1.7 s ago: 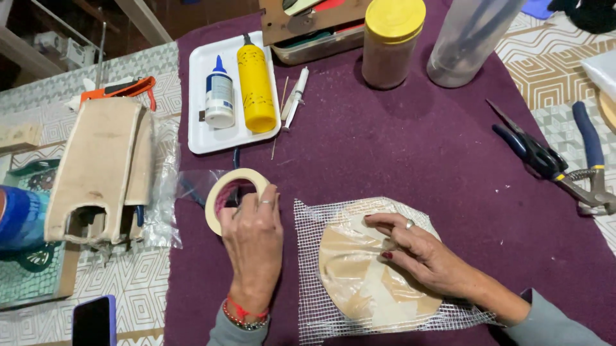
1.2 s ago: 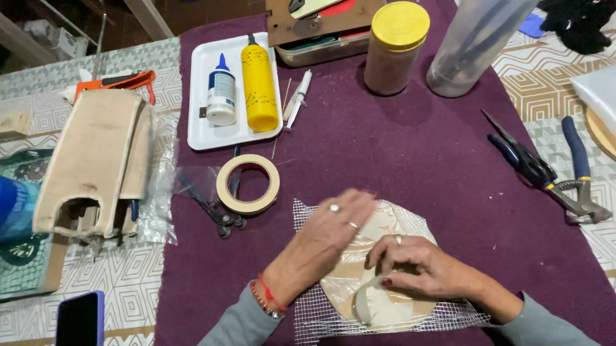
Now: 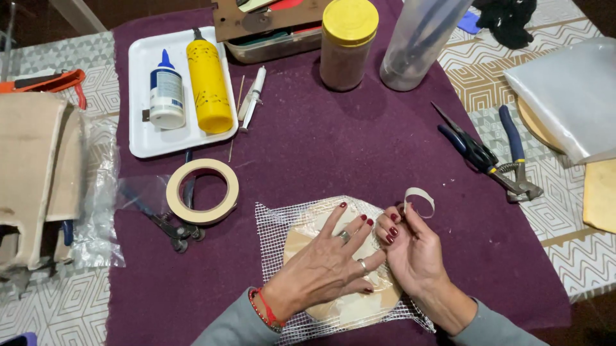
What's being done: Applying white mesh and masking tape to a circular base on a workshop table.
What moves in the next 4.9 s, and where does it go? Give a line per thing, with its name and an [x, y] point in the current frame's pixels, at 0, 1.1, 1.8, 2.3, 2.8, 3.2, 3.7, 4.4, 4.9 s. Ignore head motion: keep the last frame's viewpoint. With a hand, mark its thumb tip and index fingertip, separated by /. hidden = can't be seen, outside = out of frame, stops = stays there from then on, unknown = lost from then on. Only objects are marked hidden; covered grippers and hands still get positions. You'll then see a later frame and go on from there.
strip of masking tape: [419, 202] [371, 221] [369, 226] [378, 226] [379, 229] [382, 235] [381, 232] [368, 224] [364, 231]
left hand: [374, 284]/[381, 250] [379, 291]/[371, 241] [373, 285]/[371, 243] [371, 281]/[371, 245] stops
right hand: [410, 205]/[402, 214] [389, 226]/[398, 238] [387, 237]/[397, 248] [389, 243]/[402, 254] [383, 242]/[412, 257] [401, 252]/[427, 267] [397, 253]/[418, 239] [390, 252]/[384, 239] [388, 254]/[372, 237]

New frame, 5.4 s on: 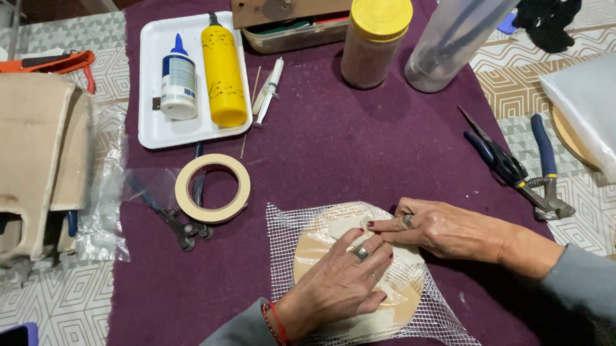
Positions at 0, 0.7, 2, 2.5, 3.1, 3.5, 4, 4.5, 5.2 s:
strip of masking tape: [397, 246] [383, 244] [379, 239] stops
left hand: [384, 291]/[382, 258] [385, 294]/[387, 257] [382, 299]/[388, 254] [372, 274]/[369, 207] [369, 283]/[365, 210] [371, 282]/[365, 205] [368, 282]/[363, 201] [367, 281]/[361, 203] [366, 283]/[364, 206]
right hand: [409, 251]/[372, 238] [401, 239]/[359, 224] [405, 259]/[397, 184] [420, 270]/[397, 248] [414, 291]/[391, 254] [405, 276]/[387, 237] [401, 266]/[384, 227] [393, 262]/[371, 228] [389, 253]/[373, 230]

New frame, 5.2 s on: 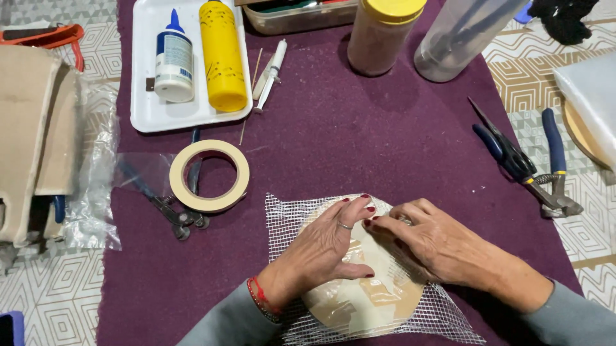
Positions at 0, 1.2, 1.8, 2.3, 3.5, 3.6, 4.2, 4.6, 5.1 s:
left hand: [366, 276]/[366, 198] [369, 275]/[378, 233] [363, 273]/[392, 248] [372, 281]/[400, 269] [370, 283]/[392, 279] [380, 300]/[390, 284] [378, 290]/[382, 280] [377, 287]/[378, 278] [375, 290]/[384, 279]
right hand: [390, 247]/[375, 223] [427, 287]/[414, 257] [435, 292]/[423, 263] [441, 295]/[427, 285] [402, 266]/[409, 258] [401, 262]/[409, 255] [401, 239]/[417, 222] [425, 287]/[427, 276] [411, 285]/[407, 276]

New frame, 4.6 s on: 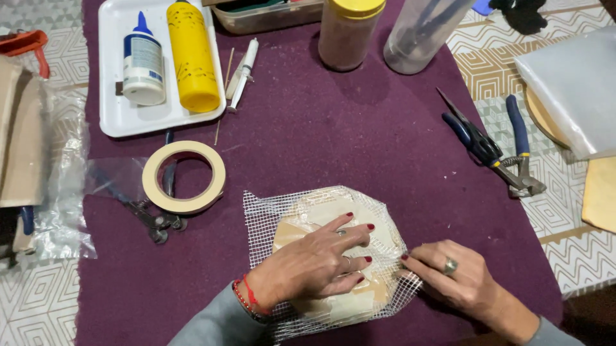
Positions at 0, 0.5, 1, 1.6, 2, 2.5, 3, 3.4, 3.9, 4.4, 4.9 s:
masking tape roll: [184, 177] [184, 177] [184, 177] [184, 177] [184, 177] [184, 177] [184, 177] [184, 177] [267, 208] [292, 216] [285, 214]
white mesh sheet: [329, 258] [328, 258] [328, 258] [323, 259] [323, 260] [318, 259] [320, 263] [312, 265] [322, 259] [326, 256] [326, 256]
left hand: [358, 275]/[359, 266] [356, 278]/[364, 267] [356, 280]/[368, 261] [357, 274]/[357, 261] [355, 272]/[362, 261] [349, 269]/[347, 266] [349, 271]/[355, 264] [221, 207]/[238, 182] [300, 242]/[288, 225] [330, 255]/[314, 232] [325, 247]/[308, 215]
right hand: [405, 272]/[406, 261] [392, 272]/[388, 263] [391, 262]/[391, 239] [382, 267]/[398, 249] [378, 216]/[379, 199] [368, 241]/[369, 220] [398, 207]/[384, 209] [369, 214]/[361, 205] [341, 228]/[338, 195] [338, 238]/[334, 210] [341, 229]/[337, 227]

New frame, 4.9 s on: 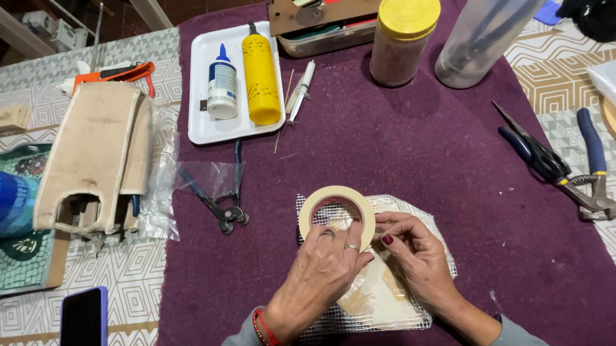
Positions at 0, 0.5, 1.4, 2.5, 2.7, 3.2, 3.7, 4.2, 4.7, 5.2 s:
masking tape roll: [336, 221] [317, 221] [292, 215] [322, 224] [323, 230] [324, 230] [325, 232] [326, 231] [327, 235] [283, 196]
strip of masking tape: hidden [372, 234] [361, 229] [381, 260] [383, 261] [385, 261] [386, 261] [385, 262] [382, 259] [386, 239]
left hand: [370, 253]/[355, 221] [362, 243]/[359, 213] [324, 236]/[329, 221] [369, 244]/[361, 244] [372, 245]/[359, 251] [374, 245]/[361, 251] [377, 246]/[365, 252] [375, 246]/[361, 255] [372, 241]/[360, 251] [304, 215]/[322, 182]
right hand: [387, 239]/[383, 237] [385, 238]/[384, 236] [395, 235]/[394, 226] [381, 249]/[374, 244] [380, 252]/[378, 250] [381, 249]/[382, 253] [380, 250]/[387, 256] [376, 253]/[385, 259] [382, 250]/[403, 263] [389, 242]/[388, 222]

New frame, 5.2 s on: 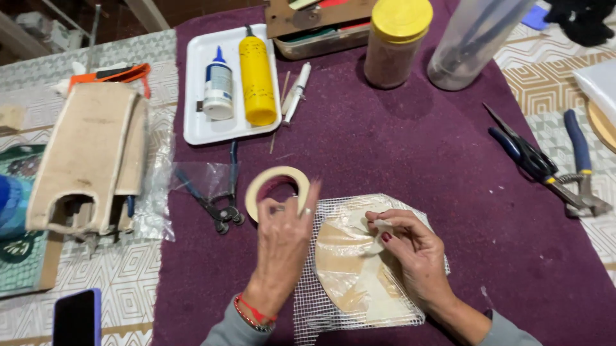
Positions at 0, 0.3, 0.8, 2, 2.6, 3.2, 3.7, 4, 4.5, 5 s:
strip of masking tape: [379, 237] [388, 223] [403, 209] [434, 272] [420, 262] [422, 270] [391, 264] stops
left hand: [298, 214]/[316, 181] [356, 248]/[367, 241] [388, 319]/[384, 299] [383, 327]/[394, 295] [384, 326]/[390, 290] [383, 290]/[412, 282] [380, 305]/[389, 290] [382, 303]/[389, 292] [388, 313]/[396, 304] [428, 324]/[439, 317]
right hand: [382, 240]/[381, 220] [394, 229]/[393, 201] [422, 215]/[407, 199] [431, 284]/[441, 247] [421, 279]/[428, 241] [432, 269]/[407, 263] [406, 272]/[381, 250] [406, 271]/[380, 242] [406, 273]/[374, 244] [410, 279]/[371, 245]

